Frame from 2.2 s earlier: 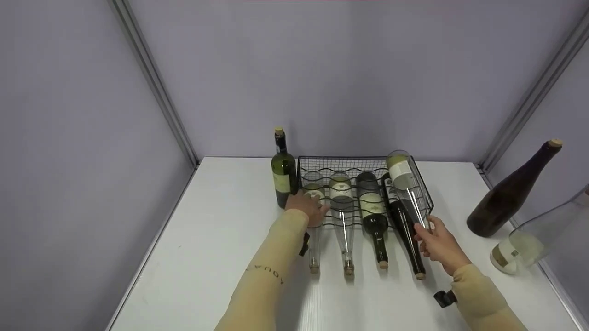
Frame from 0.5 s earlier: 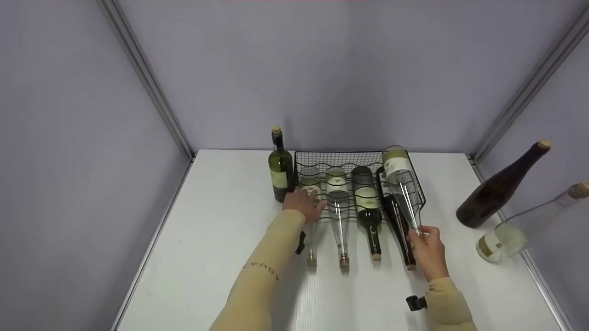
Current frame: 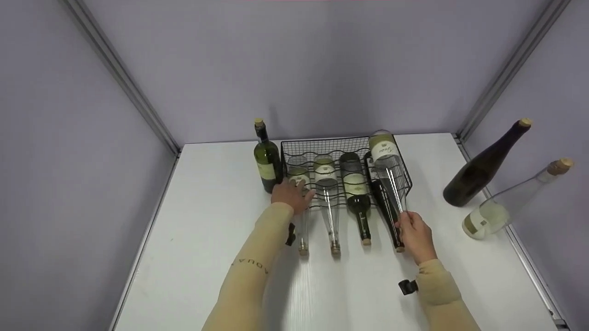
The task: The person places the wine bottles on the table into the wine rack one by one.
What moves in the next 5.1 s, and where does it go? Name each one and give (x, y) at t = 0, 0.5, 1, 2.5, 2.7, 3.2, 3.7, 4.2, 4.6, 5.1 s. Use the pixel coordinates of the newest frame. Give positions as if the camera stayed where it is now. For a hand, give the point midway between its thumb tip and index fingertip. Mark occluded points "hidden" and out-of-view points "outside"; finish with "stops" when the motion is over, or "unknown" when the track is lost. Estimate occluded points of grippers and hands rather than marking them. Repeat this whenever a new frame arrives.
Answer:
clear wine bottle with white and gold label: (504, 208) (504, 208) (504, 208) (504, 208) (504, 208) (504, 207) (488, 205) (468, 204) (467, 202) (459, 189)
left hand: (307, 187) (307, 186) (307, 186) (246, 220) (246, 220) (245, 223) (246, 225) (247, 226) (248, 226) (251, 222)
right hand: (400, 213) (401, 216) (401, 214) (511, 219) (504, 216) (495, 213) (478, 213) (456, 217) (451, 219) (448, 212)

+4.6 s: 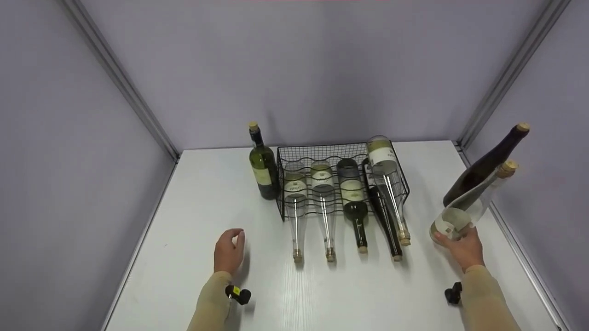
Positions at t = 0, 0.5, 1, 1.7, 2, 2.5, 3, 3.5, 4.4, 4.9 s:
clear wine bottle with white and gold label: (467, 210) (457, 196) (438, 181) (387, 190) (368, 208) (361, 222) (350, 204) (345, 183) (352, 179) (356, 182)
left hand: (241, 232) (245, 227) (254, 223) (284, 204) (305, 203) (307, 226) (300, 224) (322, 222) (350, 214) (372, 221)
right hand: (450, 227) (447, 220) (438, 211) (417, 209) (402, 217) (392, 223) (412, 178) (412, 169) (402, 176) (402, 174)

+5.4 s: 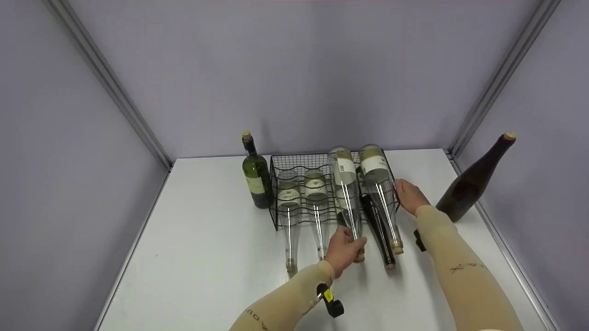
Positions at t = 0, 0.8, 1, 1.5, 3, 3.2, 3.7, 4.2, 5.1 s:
left hand: (360, 237) (358, 231) (360, 230) (360, 230) (359, 233) (359, 232) (358, 231) (324, 239) (198, 232)
right hand: (394, 184) (394, 183) (393, 182) (394, 183) (394, 183) (395, 182) (395, 182) (416, 182) (500, 189)

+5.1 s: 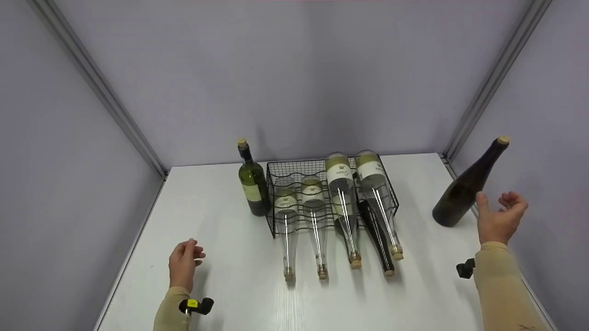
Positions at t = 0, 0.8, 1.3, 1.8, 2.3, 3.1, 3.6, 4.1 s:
tall dark brown wine bottle: (465, 188) (465, 188) (466, 186) (454, 195) (440, 206) (442, 197) (443, 181) (382, 197)
left hand: (194, 241) (184, 250) (190, 250) (201, 248) (216, 247) (225, 235) (236, 224) (266, 221)
right hand: (495, 193) (461, 199) (459, 193) (450, 201) (433, 213) (435, 209) (438, 202) (406, 209)

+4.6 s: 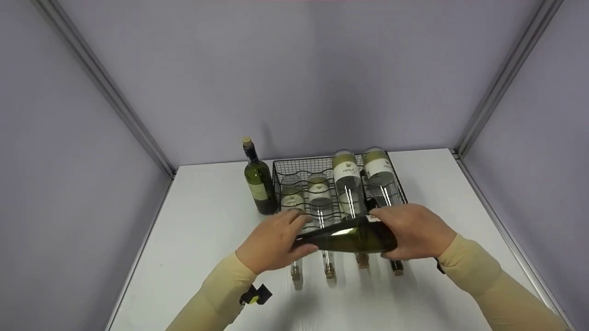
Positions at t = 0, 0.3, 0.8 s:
tall dark brown wine bottle: (348, 236) (343, 249) (339, 242)
left hand: (313, 235) (311, 260) (305, 253)
right hand: (377, 233) (369, 244) (364, 237)

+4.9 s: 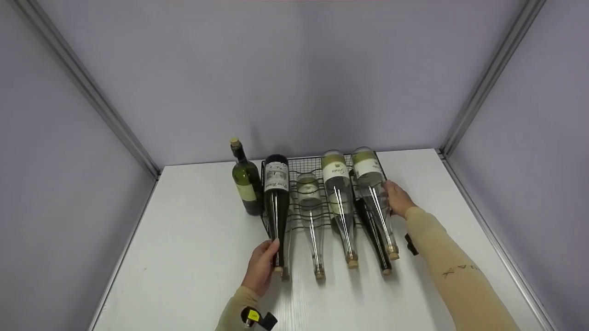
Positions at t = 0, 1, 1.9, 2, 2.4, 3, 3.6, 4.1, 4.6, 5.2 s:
tall dark brown wine bottle: (277, 200) (262, 195) stops
green wine bottle with pale label: (247, 183) (247, 183) (246, 180) (246, 179) (246, 180) (238, 193) (233, 196) (258, 204) (284, 212) (294, 217)
left hand: (278, 241) (235, 190) (248, 190) (250, 189) (252, 192) (243, 204) (230, 209) (242, 204) (268, 200) (280, 200)
right hand: (385, 182) (402, 183) (402, 196) (402, 196) (402, 195) (411, 186) (423, 168) (397, 162) (338, 202) (315, 224)

